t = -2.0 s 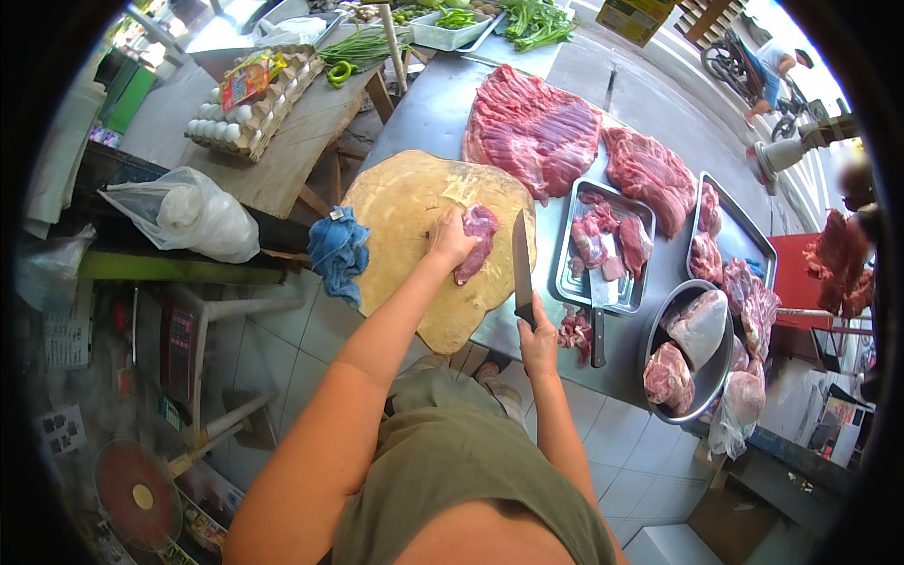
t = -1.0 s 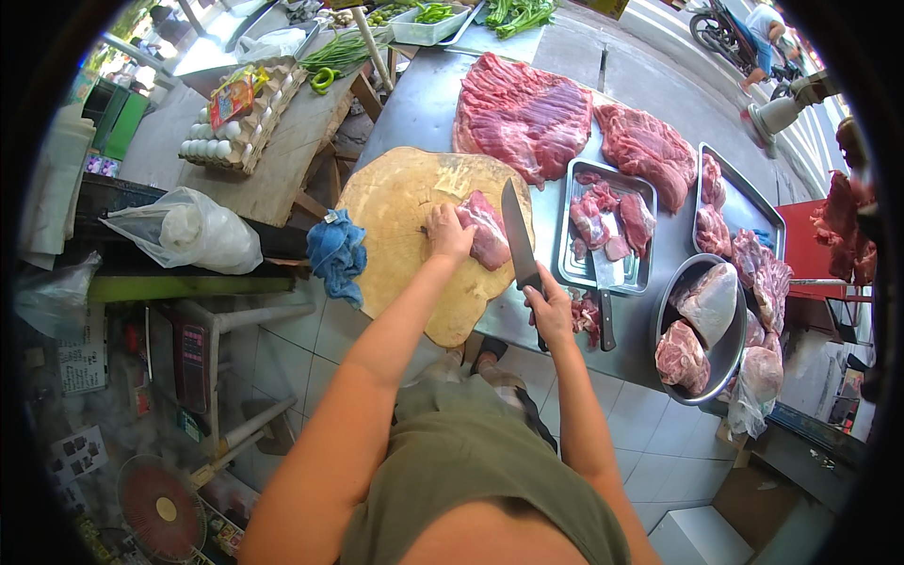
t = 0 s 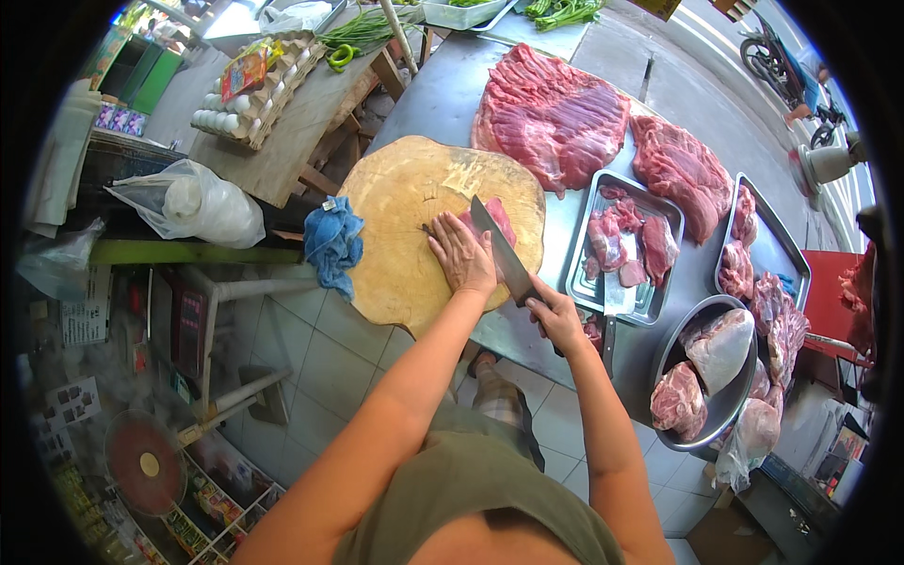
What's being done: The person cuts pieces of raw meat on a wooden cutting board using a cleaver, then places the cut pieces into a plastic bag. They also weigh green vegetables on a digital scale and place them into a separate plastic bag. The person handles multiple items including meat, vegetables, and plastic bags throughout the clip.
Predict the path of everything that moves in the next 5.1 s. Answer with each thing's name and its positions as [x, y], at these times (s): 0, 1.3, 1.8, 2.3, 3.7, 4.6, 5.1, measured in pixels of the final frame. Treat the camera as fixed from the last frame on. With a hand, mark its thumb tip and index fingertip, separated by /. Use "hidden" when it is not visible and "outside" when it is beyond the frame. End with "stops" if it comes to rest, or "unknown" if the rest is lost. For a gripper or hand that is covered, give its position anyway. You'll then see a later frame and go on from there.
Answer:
large black-handled knife: [508, 264] [502, 322] [513, 278] [487, 274] [457, 237] [451, 278] [498, 251]
left hand: [486, 232]/[446, 213] [481, 229]/[448, 204] [471, 275]/[472, 242] [468, 241]/[458, 239] [449, 239]/[451, 233] [425, 260]/[422, 253] [444, 242]/[440, 213]
right hand: [529, 303]/[527, 274] [517, 356]/[519, 326] [529, 331]/[537, 298] [501, 321]/[506, 290] [484, 286]/[480, 252] [483, 333]/[475, 302] [506, 311]/[518, 277]

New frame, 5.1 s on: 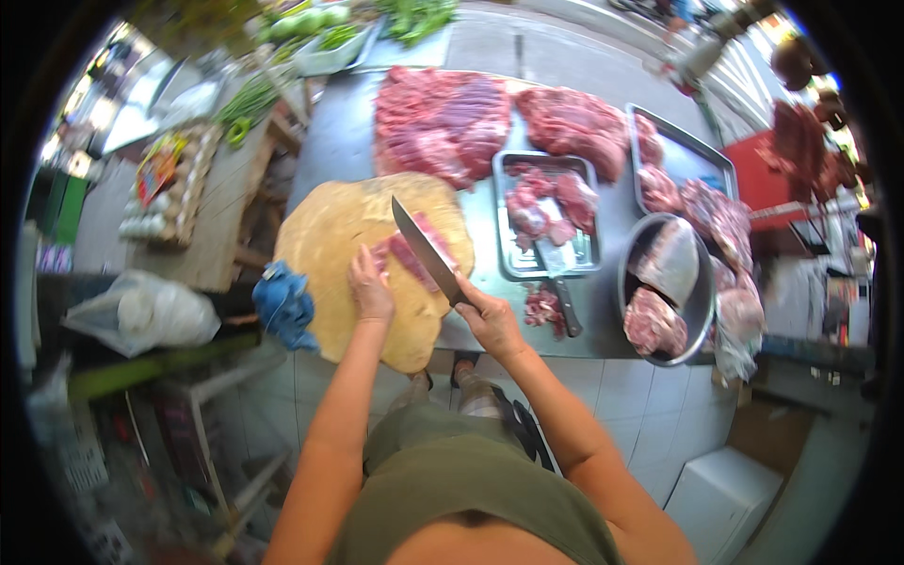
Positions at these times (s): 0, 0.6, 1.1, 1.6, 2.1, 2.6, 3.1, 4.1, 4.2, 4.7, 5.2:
large black-handled knife: [432, 258] [528, 313] [517, 300] [493, 250] [471, 255] [461, 264] [454, 269] [449, 294] [450, 301] [430, 298] [443, 293]
chunk of raw meat: [421, 254] [421, 254] [427, 252] [431, 238] [426, 245] [416, 236] [426, 239] [426, 245] [426, 244] [422, 250] [420, 248]
left hand: [383, 270]/[370, 245] [477, 170]/[478, 157] [418, 254]/[391, 243] [425, 235]/[422, 210] [425, 246]/[394, 229] [428, 237]/[387, 228] [426, 243]/[387, 231] [427, 245]/[384, 230] [427, 243]/[384, 228] [388, 255]/[386, 253] [383, 250]/[378, 238]
right hand: [460, 308]/[459, 274] [530, 363]/[540, 336] [524, 345]/[531, 320] [505, 297]/[510, 266] [494, 296]/[493, 266] [496, 300]/[489, 272] [483, 301]/[475, 276] [461, 320]/[459, 294] [463, 328]/[461, 300] [473, 353]/[457, 325] [470, 336]/[460, 308]

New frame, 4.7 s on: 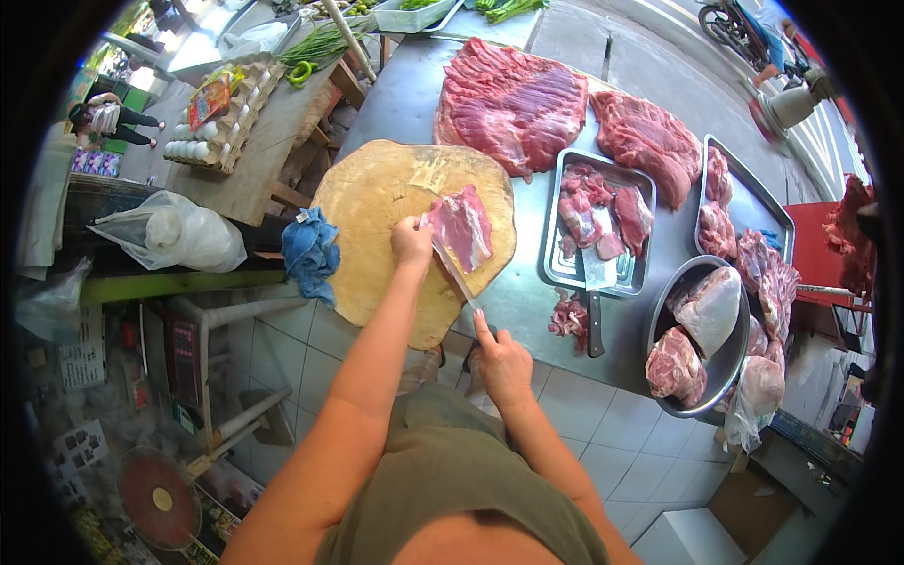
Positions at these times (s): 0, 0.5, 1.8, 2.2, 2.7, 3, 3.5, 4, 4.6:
large black-handled knife: [458, 280] [473, 279] [471, 250] [471, 258] [481, 249] [464, 241] [453, 278] [446, 232] [446, 232]
strip of raw meat: hidden hidden hidden [440, 254] [400, 247] [387, 263] [364, 246] [380, 244] [377, 247]
left hand: [428, 226]/[427, 223] [424, 219]/[422, 206] [446, 226]/[444, 222] [434, 235]/[438, 231] [394, 250]/[400, 245] [374, 260]/[376, 253] [354, 253]/[354, 241] [386, 266]/[388, 248] [336, 258]/[344, 247]
right hand: [488, 347]/[479, 314] [490, 329]/[486, 297] [495, 304]/[493, 271] [498, 314]/[495, 282] [494, 283]/[485, 250] [495, 301]/[488, 268] [490, 329]/[479, 300] [495, 152]/[491, 143] [597, 80]/[565, 65]

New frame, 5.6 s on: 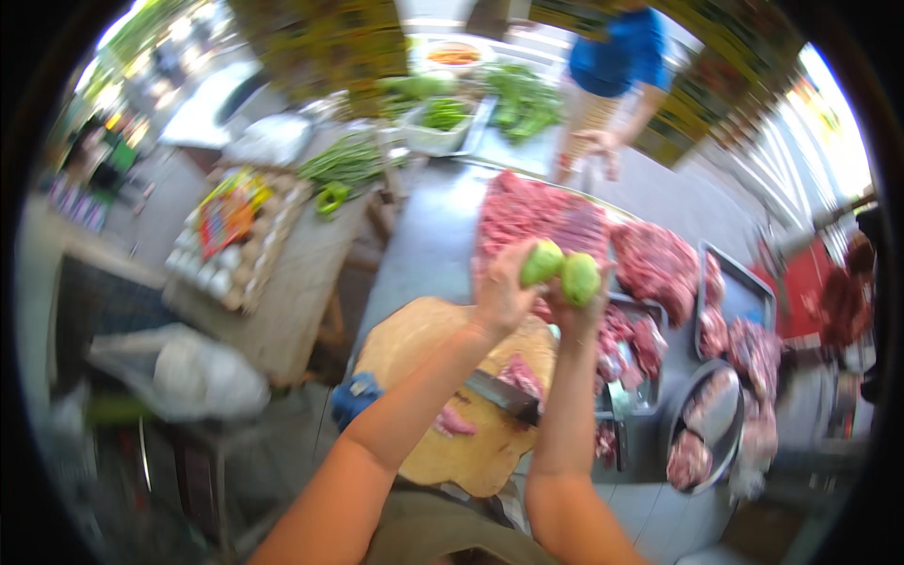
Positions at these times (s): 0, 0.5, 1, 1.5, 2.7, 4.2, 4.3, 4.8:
smooth green chayote: [540, 263] [412, 465] [335, 528] [179, 477] [162, 484] stops
ridged green chayote: [579, 278] [450, 443] [329, 514] [170, 459] hidden [161, 465] stops
clear plastic bag: hidden hidden hidden hidden [70, 439] [234, 477] [233, 459] [234, 456]
left hand: [541, 288]/[533, 242] [402, 485]/[400, 464] [326, 541]/[331, 525] [174, 476]/[178, 472] [75, 459]/[64, 463] [250, 500]/[255, 494] [248, 487]/[255, 484] [207, 467]/[222, 465]
right hand: [614, 263]/[572, 254] [442, 402]/[420, 412] [302, 497]/[318, 501] [162, 463]/[162, 446] [80, 446]/[69, 445] [202, 447]/[197, 451] [204, 413]/[199, 418] [246, 439]/[247, 435]

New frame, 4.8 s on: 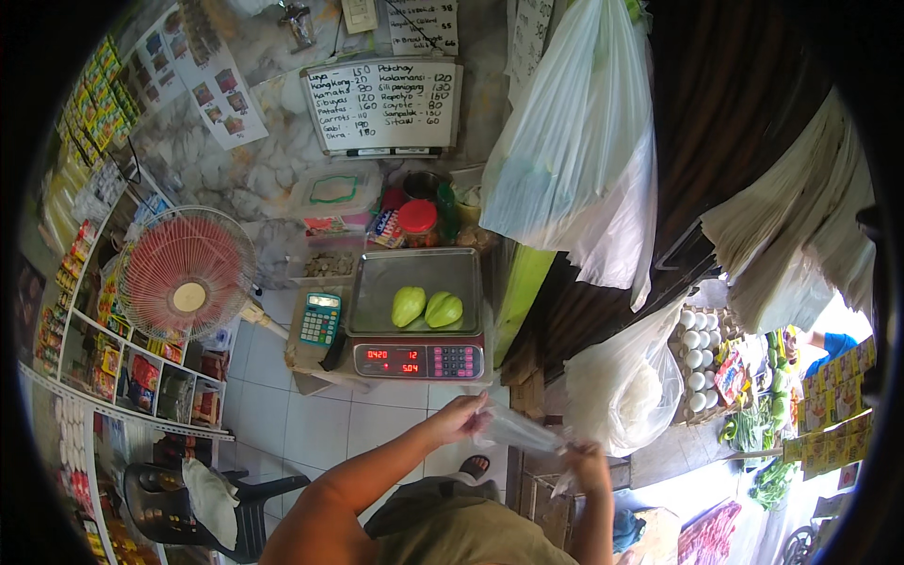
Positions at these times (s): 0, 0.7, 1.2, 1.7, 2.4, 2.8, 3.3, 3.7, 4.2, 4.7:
clear plastic bag: [523, 431] [553, 451] [539, 479] [562, 513] [548, 513] [546, 522] [551, 513] [541, 497] [547, 509] [548, 515]
left hand: [483, 390]/[492, 407] [533, 476]/[542, 465] [519, 442]/[531, 430] [458, 406]/[458, 376] [459, 379]/[456, 356] [459, 371]/[453, 348] [457, 371]/[451, 348] [534, 484]/[537, 477] [530, 493]/[535, 483] [516, 502]/[538, 493]
right hand: [559, 449]/[555, 443] [524, 468]/[541, 443] [557, 508]/[557, 488] [571, 513]/[583, 489] [554, 512]/[564, 488] [552, 518]/[562, 496] [552, 514]/[564, 490] [545, 492]/[558, 469] [556, 523]/[554, 511] [558, 546]/[584, 520]

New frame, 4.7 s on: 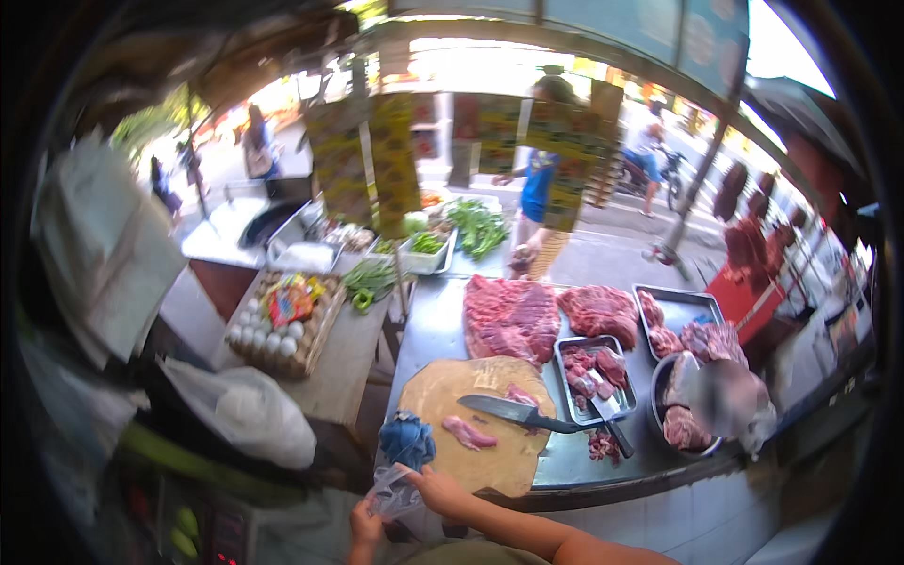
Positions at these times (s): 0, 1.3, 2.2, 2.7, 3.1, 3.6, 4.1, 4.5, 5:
smooth green chayote: [184, 544] [184, 544] [184, 544] [184, 544] [184, 544] [182, 549] [163, 541] outside hidden
ridged green chayote: [186, 521] [186, 521] [186, 521] [186, 521] [186, 521] [185, 527] [156, 530] outside [322, 547]
clear plastic bag: [394, 493] hidden outside outside outside outside outside [251, 563] [314, 523]
white garlic bulb: hidden hidden [339, 472] [180, 490] [177, 499] stops
red onion: [523, 256] [550, 263] [356, 475] [235, 487] [180, 484] [191, 496] stops
left hand: [381, 515]/[379, 494] outside outside outside outside outside outside outside/[239, 563] [322, 556]/[304, 523]
right hand: [426, 490]/[399, 464] [566, 251]/[559, 247] [343, 478]/[339, 476] [188, 501]/[178, 487] [192, 509]/[181, 487] [210, 556]/[208, 532] [174, 523]/[184, 522] [250, 545]/outside [327, 524]/[327, 528]

